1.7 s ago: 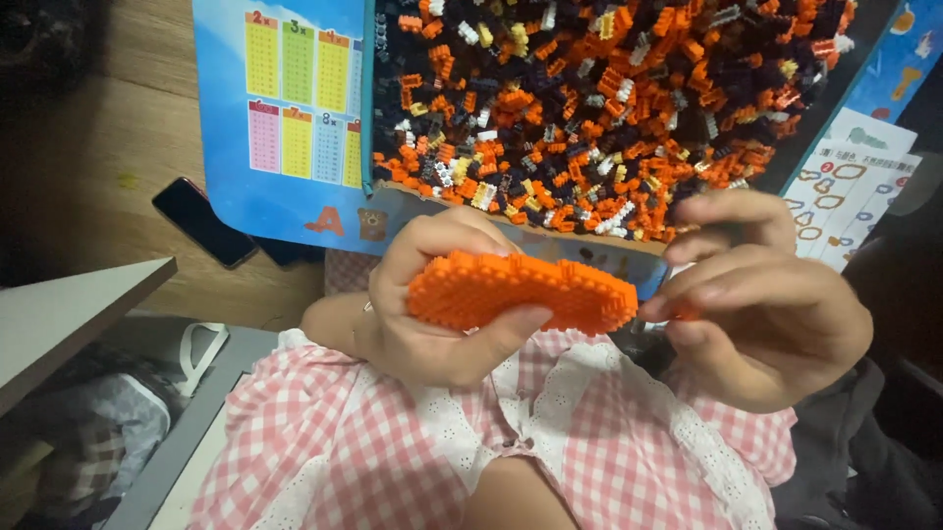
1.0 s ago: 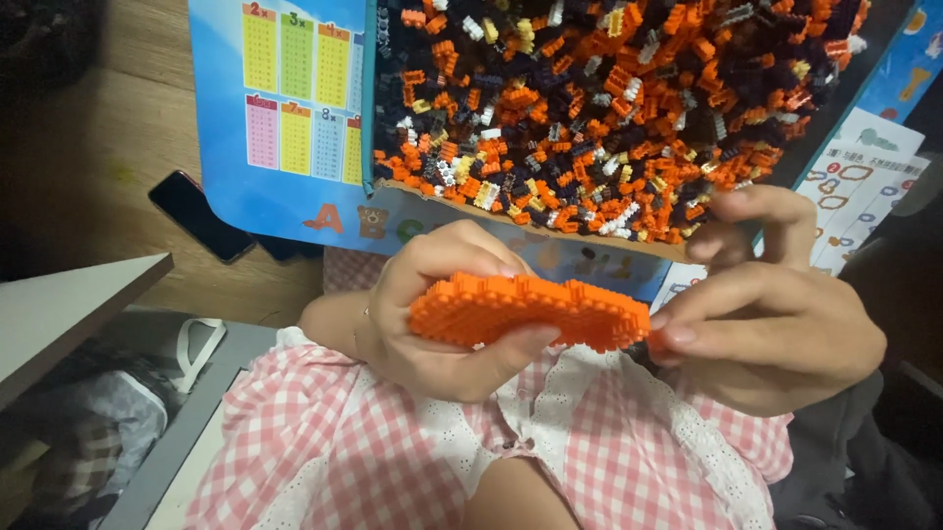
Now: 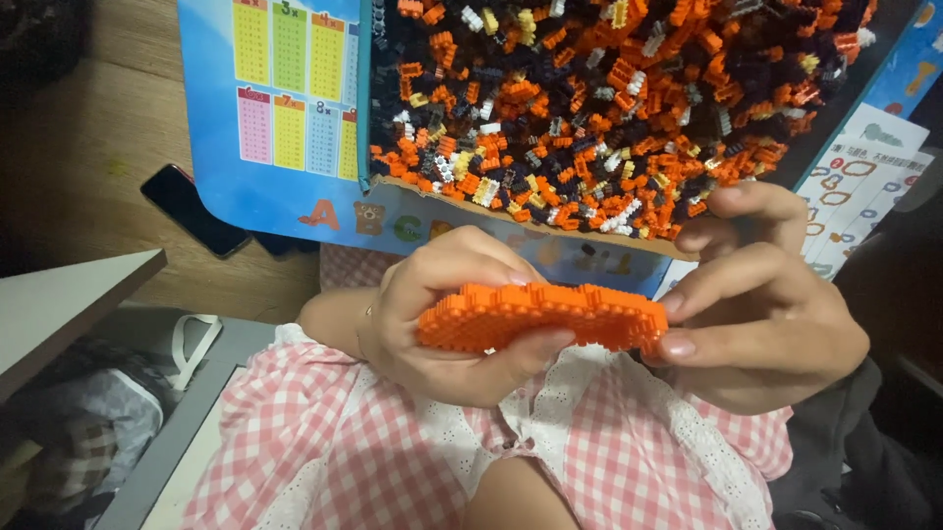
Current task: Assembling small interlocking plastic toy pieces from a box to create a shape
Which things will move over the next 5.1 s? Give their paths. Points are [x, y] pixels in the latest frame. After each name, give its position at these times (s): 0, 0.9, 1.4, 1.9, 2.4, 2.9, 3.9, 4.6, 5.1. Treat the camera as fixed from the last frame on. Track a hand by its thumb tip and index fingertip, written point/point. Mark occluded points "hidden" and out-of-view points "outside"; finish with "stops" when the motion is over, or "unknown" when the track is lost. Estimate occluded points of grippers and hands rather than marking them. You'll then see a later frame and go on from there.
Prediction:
flat orange interlocking-brick assembly: [541, 317] [541, 317] [543, 316] [543, 316] [547, 317] [553, 319] [548, 334] [542, 353] [596, 392]
small orange brick: [651, 350] [651, 342] [657, 343] [653, 335] [651, 324] hidden hidden hidden hidden
left hand: [554, 344]/[504, 280] [557, 343]/[502, 280] [556, 344]/[501, 282] [558, 339]/[504, 281] [563, 338]/[506, 288] [569, 338]/[520, 293] [539, 359]/[517, 320] [525, 352]/[533, 344] [575, 420]/[581, 387]
right hand: [644, 349]/[666, 358] [641, 346]/[659, 345] [643, 342]/[666, 351] [634, 336]/[659, 341] [628, 335]/[662, 316] [638, 336]/[675, 307] [637, 341]/[662, 308] [618, 357]/[632, 321] [599, 432]/[625, 395]

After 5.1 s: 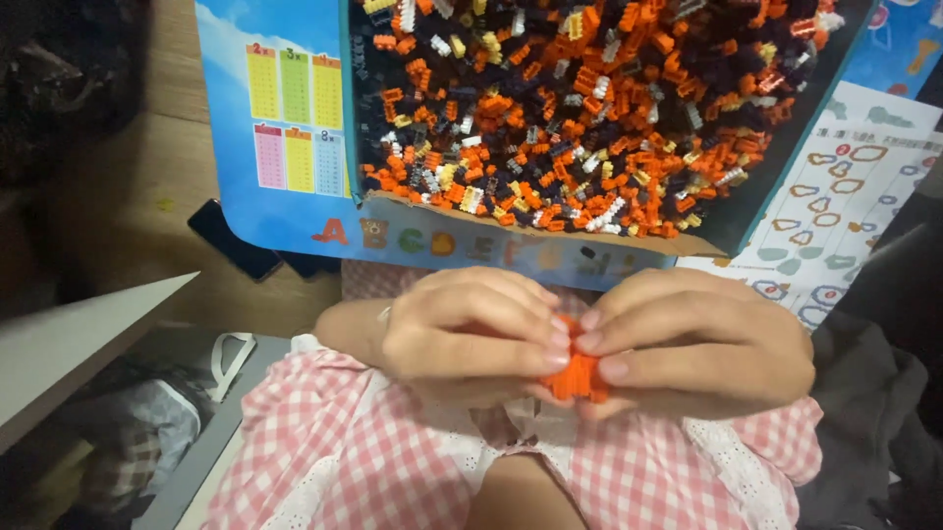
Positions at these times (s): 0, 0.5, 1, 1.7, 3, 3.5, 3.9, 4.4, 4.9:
flat orange interlocking-brick assembly: [575, 365] [566, 342] [583, 283] [574, 111] [635, 95] [704, 117] [667, 200] [659, 229] [659, 239]
left hand: [555, 391]/[555, 357] [572, 387]/[557, 379] [568, 321]/[559, 267] [623, 88]/[634, 31] [640, 207]/[659, 50] [726, 279]/[800, 156] [698, 328]/[737, 254] [718, 342]/[734, 277] [719, 348]/[739, 285]
right hand: [584, 406]/[602, 367] [599, 377]/[593, 367] [614, 301]/[642, 229] [713, 36]/[693, 32] [752, 142]/[782, 112] [804, 226]/[873, 201] [778, 280]/[844, 276] [750, 292]/[812, 313] [751, 293]/[826, 323]

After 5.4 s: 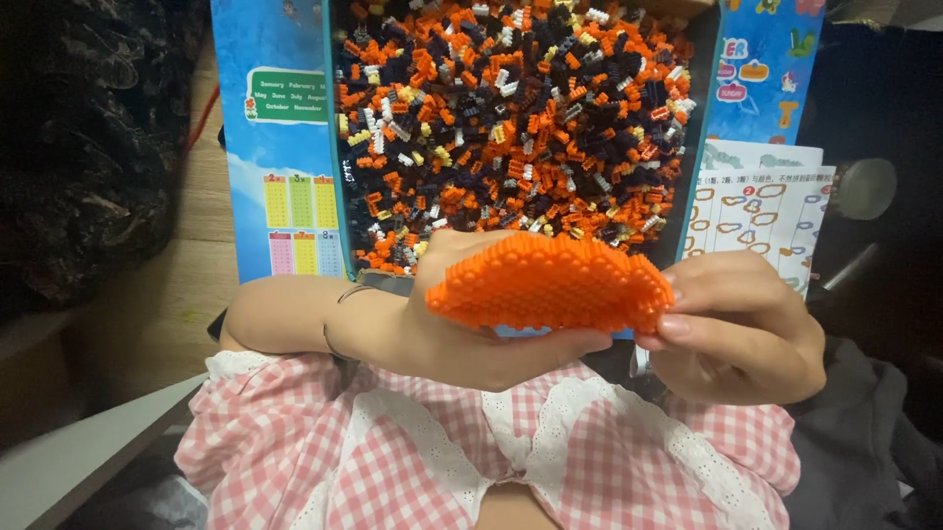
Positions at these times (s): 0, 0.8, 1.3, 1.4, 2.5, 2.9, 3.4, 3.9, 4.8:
flat orange interlocking-brick assembly: [550, 283] [550, 290] [550, 287] [550, 286] [555, 318] [552, 338] [552, 328] [547, 266] [586, 322]
small orange brick: [647, 324] [644, 320] [639, 302] [638, 301] hidden hidden hidden hidden hidden
left hand: [592, 336]/[589, 289] [600, 327]/[604, 280] [601, 312]/[602, 267] [602, 308]/[607, 267] [586, 329]/[601, 274] [584, 331]/[601, 286] [589, 332]/[605, 276] [587, 336]/[588, 297] [559, 455]/[627, 279]
right hand: [632, 329]/[663, 326] [630, 313]/[662, 320] [631, 309]/[660, 299] [628, 305]/[661, 297] [632, 332]/[652, 300] [637, 337]/[647, 322] [633, 307]/[636, 258] [607, 334]/[642, 331] [670, 301]/[658, 255]

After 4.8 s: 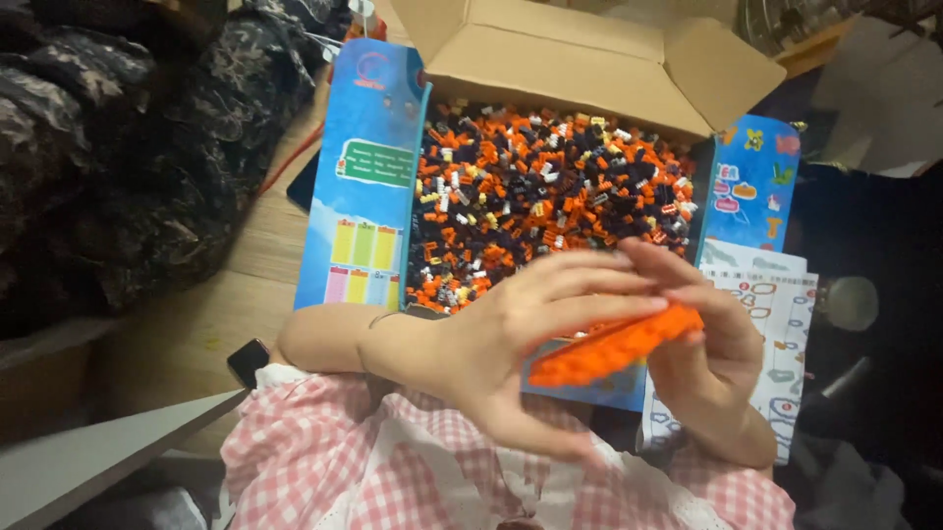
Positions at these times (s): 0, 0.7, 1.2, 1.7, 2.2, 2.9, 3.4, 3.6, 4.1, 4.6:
flat orange interlocking-brick assembly: [614, 346] [635, 346] [638, 350] [603, 354] [591, 339] [541, 287] [550, 277] [544, 252] [531, 234] [532, 247]
left hand: [591, 452]/[650, 304] [603, 353]/[619, 337] [613, 354]/[622, 340] [622, 401]/[636, 297] [584, 338]/[618, 262] [557, 282]/[563, 247] [562, 285]/[559, 259] [554, 246]/[565, 213] [552, 230]/[546, 186] [555, 263]/[563, 227]
right hand: [680, 341]/[670, 302] [632, 361]/[643, 318] [638, 376]/[644, 318] [616, 376]/[622, 344] [628, 343]/[634, 322] [589, 263]/[576, 245] [579, 277]/[591, 262] [607, 244]/[605, 223] [569, 246]/[576, 251] [587, 257]/[594, 252]

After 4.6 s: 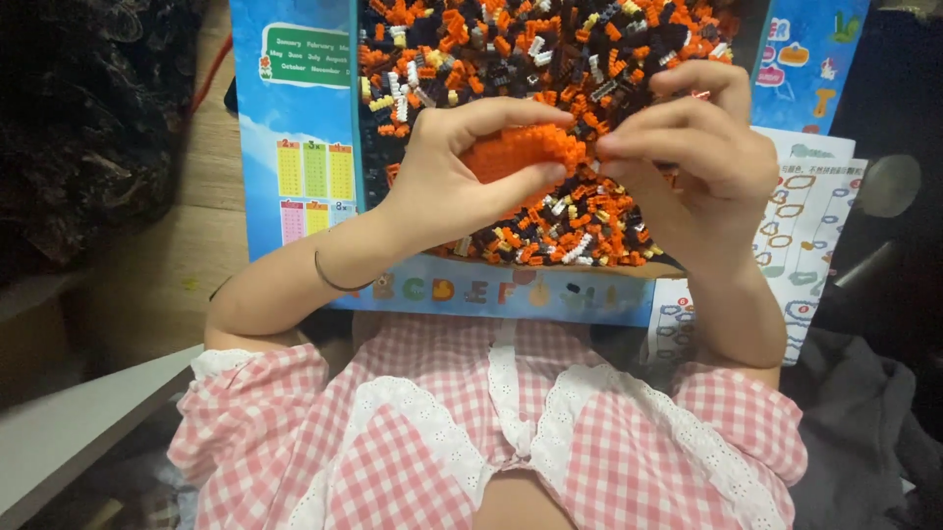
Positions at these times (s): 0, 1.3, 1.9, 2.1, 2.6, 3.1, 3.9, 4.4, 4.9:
flat orange interlocking-brick assembly: [523, 153] [581, 308] [590, 311] [597, 309] [616, 301] [616, 298] [624, 304] [635, 314] [634, 337]
left hand: [555, 174]/[566, 123] [603, 317]/[632, 260] [608, 315]/[630, 257] [608, 309]/[629, 254] [612, 301]/[631, 253] [611, 300]/[632, 248] [619, 296]/[628, 264] [619, 311]/[638, 277] [629, 334]/[639, 298]
right hand: [596, 162]/[606, 156] [640, 318]/[644, 299] [633, 332]/[648, 318] [644, 336]/[652, 314] [647, 334]/[653, 309] [648, 325]/[653, 305] [645, 354]/[653, 316] [633, 341]/[656, 327] [611, 331]/[622, 298]

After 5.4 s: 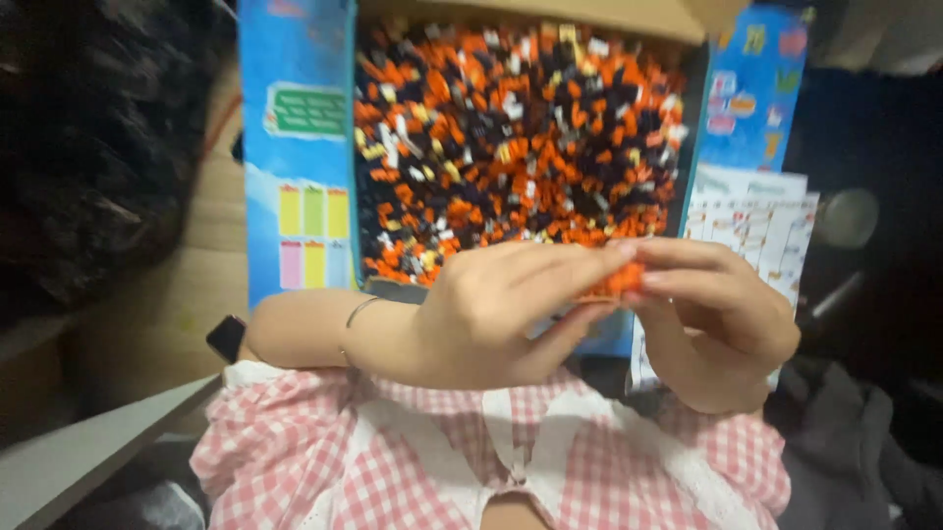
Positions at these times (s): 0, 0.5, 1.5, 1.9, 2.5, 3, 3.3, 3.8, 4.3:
flat orange interlocking-brick assembly: [609, 283] [539, 193] [549, 175] [546, 180] [550, 217] [554, 222] [540, 217] [554, 190] [542, 183]
left hand: [596, 303]/[624, 246] [564, 156]/[567, 141] [561, 177]/[569, 149] [561, 181]/[570, 155] [573, 190]/[583, 151] [565, 190]/[573, 159] [566, 186]/[576, 149] [553, 164]/[572, 100] [563, 172]/[580, 133]
right hand: [621, 294]/[647, 282] [573, 151]/[582, 135] [578, 162]/[579, 150] [576, 166]/[580, 157] [583, 170]/[591, 163] [631, 179]/[585, 158] [600, 189]/[580, 155] [614, 143]/[613, 125] [693, 153]/[655, 174]

